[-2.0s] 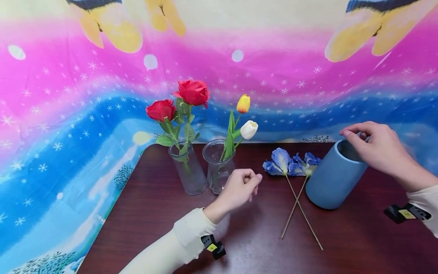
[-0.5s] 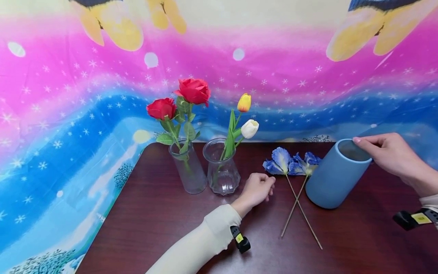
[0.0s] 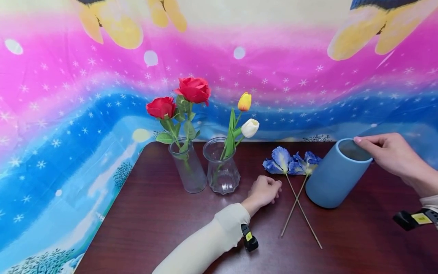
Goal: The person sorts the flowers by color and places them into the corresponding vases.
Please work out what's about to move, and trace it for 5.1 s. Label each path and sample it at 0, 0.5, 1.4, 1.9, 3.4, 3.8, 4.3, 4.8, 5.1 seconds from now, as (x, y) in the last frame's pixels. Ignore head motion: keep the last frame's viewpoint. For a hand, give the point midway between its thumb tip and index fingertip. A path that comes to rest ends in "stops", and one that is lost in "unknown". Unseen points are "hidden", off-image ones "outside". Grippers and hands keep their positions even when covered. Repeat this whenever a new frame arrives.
blue iris flower with long stem: (283, 167) (283, 167) (283, 167) (283, 168) (273, 138) (270, 134) (269, 131) (269, 121) (268, 115)
left hand: (283, 188) (294, 193) (295, 194) (297, 193) (291, 162) (290, 158) (293, 153) (297, 143) (299, 138)

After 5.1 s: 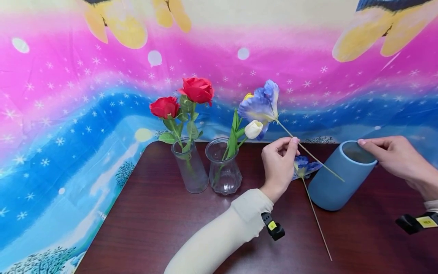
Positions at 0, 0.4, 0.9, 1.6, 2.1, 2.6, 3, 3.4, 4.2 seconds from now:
blue iris flower with long stem: (272, 116) (269, 110) (269, 102) (281, 96) (296, 94) (320, 95) (339, 106) (349, 111) (347, 115)
left hand: (302, 139) (302, 133) (304, 123) (317, 118) (327, 119) (340, 123) (351, 136) (356, 141) (358, 151)

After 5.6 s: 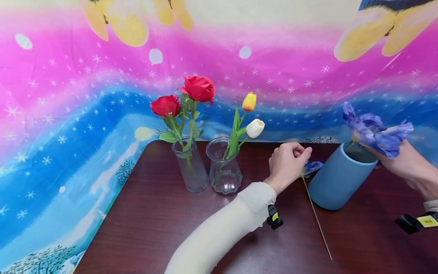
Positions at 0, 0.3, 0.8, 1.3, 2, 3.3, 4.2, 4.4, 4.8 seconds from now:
blue iris flower with long stem: (308, 170) (308, 170) (308, 170) (308, 170) (308, 170) (301, 168) (293, 154) (292, 151) (291, 142)
left hand: (313, 152) (306, 159) (303, 171) (302, 180) (308, 189) (311, 187) (305, 172) (305, 169) (305, 161)

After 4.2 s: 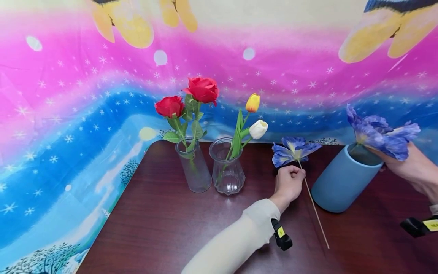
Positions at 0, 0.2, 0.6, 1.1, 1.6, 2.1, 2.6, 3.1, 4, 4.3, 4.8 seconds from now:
blue iris flower with long stem: (296, 155) (296, 152) (295, 143) (298, 137) (297, 126) (297, 120) (294, 114) (290, 104) (285, 89) (286, 85) (303, 90)
left hand: (308, 173) (308, 170) (308, 162) (310, 157) (311, 149) (311, 142) (310, 133) (310, 123) (311, 109) (313, 105) (324, 107)

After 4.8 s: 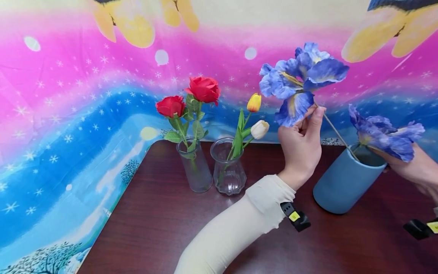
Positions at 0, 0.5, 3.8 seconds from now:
blue iris flower with long stem: (305, 89) (329, 95) hidden
left hand: (327, 107) (341, 118) unknown

